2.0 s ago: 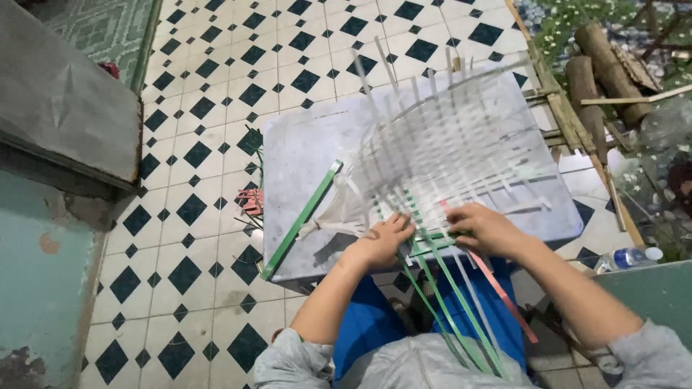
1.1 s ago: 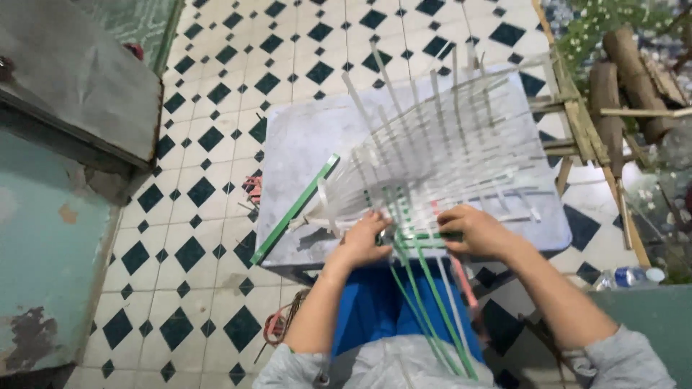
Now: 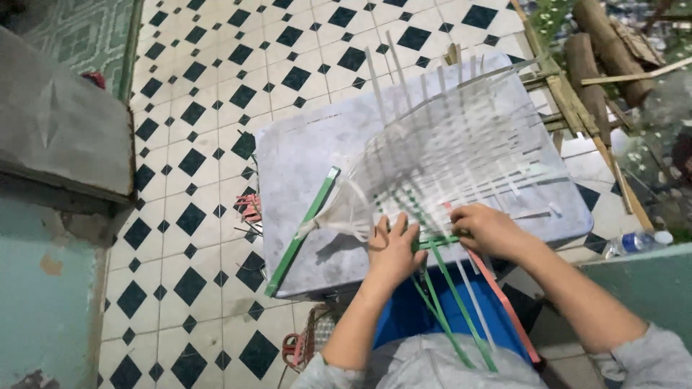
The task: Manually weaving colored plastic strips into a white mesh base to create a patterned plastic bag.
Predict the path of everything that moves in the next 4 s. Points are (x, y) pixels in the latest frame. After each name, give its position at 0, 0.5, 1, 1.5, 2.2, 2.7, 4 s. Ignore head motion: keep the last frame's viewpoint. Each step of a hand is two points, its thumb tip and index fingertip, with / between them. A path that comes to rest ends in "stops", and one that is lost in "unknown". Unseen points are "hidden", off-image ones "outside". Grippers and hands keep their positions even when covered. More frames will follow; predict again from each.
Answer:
left hand: (423, 254)/(416, 228) (419, 247)/(412, 230) (420, 247)/(412, 230) (446, 245)/(449, 224) (458, 245)/(464, 237) (463, 242)/(465, 234) (391, 243)/(394, 233)
right hand: (463, 240)/(457, 235) (458, 245)/(457, 242) (459, 242)/(459, 238) (460, 242)/(461, 241) (485, 253)/(485, 238) (483, 252)/(479, 235) (466, 241)/(461, 222)

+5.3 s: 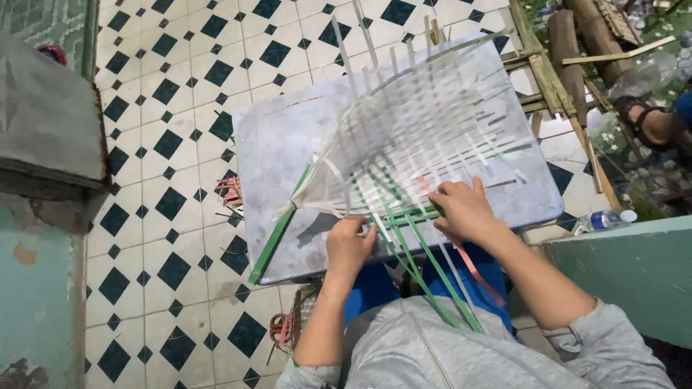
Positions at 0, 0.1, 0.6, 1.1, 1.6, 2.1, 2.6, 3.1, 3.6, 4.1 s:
white woven mesh panel: (413, 135) (413, 135) (412, 137) (411, 132) (402, 146) (403, 149) (406, 150) (404, 150) (400, 153) (430, 147)
left hand: (373, 228)/(368, 224) (394, 224)/(391, 218) (398, 220)/(391, 197) (409, 228)/(414, 182) (440, 241)/(426, 193) (446, 240)/(427, 199) (436, 242)/(423, 200) (440, 257)/(432, 231) (231, 259)/(221, 260) (287, 272)/(273, 260)
right hand: (439, 221)/(431, 198) (435, 219)/(430, 200) (433, 215)/(436, 204) (445, 210)/(436, 200) (450, 205)/(438, 200) (444, 239)/(433, 220) (428, 218)/(418, 199) (444, 229)/(428, 203) (412, 247)/(416, 207) (457, 242)/(457, 203)

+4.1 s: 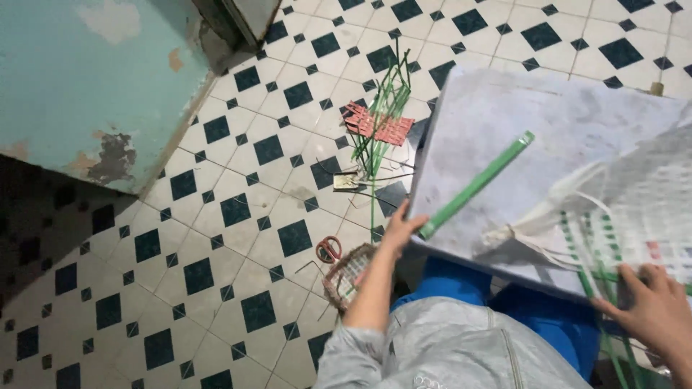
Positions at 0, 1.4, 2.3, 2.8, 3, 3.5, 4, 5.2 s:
white woven mesh panel: (638, 200) outside (653, 202) (672, 204) (689, 201) (667, 212) (631, 195) hidden
pink and green woven piece: (377, 124) (394, 105) hidden hidden hidden (330, 138) (310, 126) hidden
left hand: (426, 217)/(406, 199) (423, 29)/(420, 27) unknown
right hand: (592, 302)/(620, 268) (463, 146)/(474, 135) (590, 288)/(628, 253) (587, 290)/(630, 257) (598, 294)/(631, 255) (578, 304)/(620, 266) (579, 298)/(619, 264) unknown

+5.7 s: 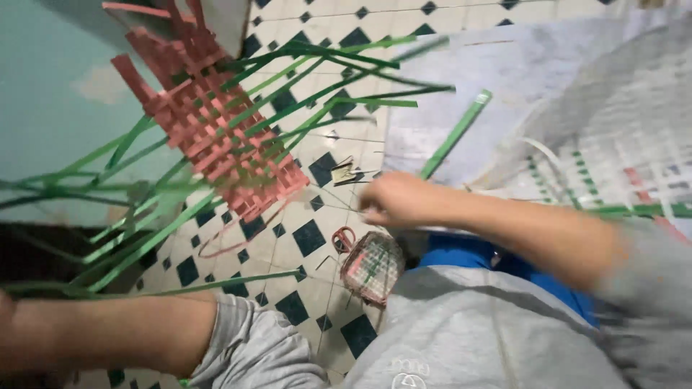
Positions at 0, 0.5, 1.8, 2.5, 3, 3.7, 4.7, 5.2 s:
pink and green woven piece: hidden hidden (440, 90) (459, 93) (443, 91) (423, 97) stops
right hand: (371, 220)/(370, 211) (355, 132)/(353, 140) (544, 97)/(521, 63) (588, 259)/(586, 232) (579, 270)/(577, 230) (590, 273)/(584, 233) (578, 262)/(561, 224) (576, 264)/(561, 229)

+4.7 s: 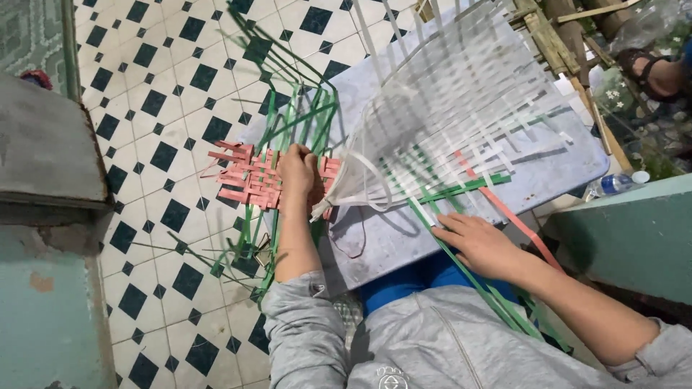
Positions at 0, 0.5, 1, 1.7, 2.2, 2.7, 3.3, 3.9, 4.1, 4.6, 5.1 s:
long green plastic strip: hidden (298, 168) (301, 145) (300, 129) (362, 196) (501, 221) (487, 244) (506, 285) (510, 252) (513, 209) (498, 257)
left hand: (312, 154)/(305, 151) (309, 161)/(308, 159) (310, 144)/(309, 143) (303, 147)/(300, 135) (352, 234)/(351, 226) (432, 284)/(433, 275) (437, 274)/(438, 269) (440, 270)/(443, 268) (438, 271)/(440, 266) (404, 255)/(407, 251) (425, 275)/(427, 269)
right hand: (461, 254)/(432, 230) (463, 253)/(436, 232) (463, 255)/(435, 236) (462, 256)/(433, 235) (435, 226)/(425, 193) (484, 221)/(478, 218) (501, 231)/(505, 224) (504, 285)/(498, 294) (516, 239)/(513, 262) (526, 234)/(531, 217) (531, 254)/(512, 247)

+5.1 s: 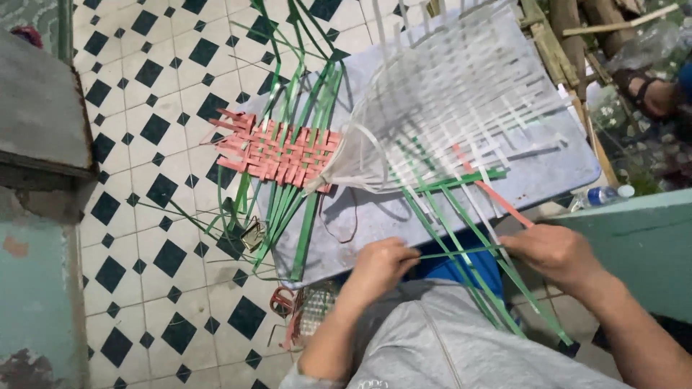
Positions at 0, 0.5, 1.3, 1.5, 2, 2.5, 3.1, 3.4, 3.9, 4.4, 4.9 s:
white woven mesh panel: (446, 108) (443, 111) (441, 107) (443, 104) (438, 105) (437, 105) (438, 115) stops
long green plastic strip: (492, 247) (553, 181) (529, 166) (531, 166) (571, 145) (655, 142) (610, 238) (613, 248) (599, 266) (590, 277) (574, 274)
left hand: (419, 260)/(420, 255) (436, 224)/(425, 200) (355, 188)/(335, 175) (353, 187)/(334, 151) (357, 192)/(344, 171) (481, 162)/(482, 145) (479, 199)/(476, 178) (486, 204)/(480, 175) (483, 208)/(473, 173) (481, 208)/(472, 173) (478, 206)/(472, 170)
right hand: (523, 248)/(507, 238) (598, 199)/(596, 186) (470, 178)/(469, 174) (471, 178)/(469, 174) (571, 156)/(570, 131) (649, 172)/(659, 152) (611, 234)/(589, 230) (601, 241)/(580, 237) (546, 233)/(537, 228) (548, 247)/(537, 237) (522, 229)/(522, 224)

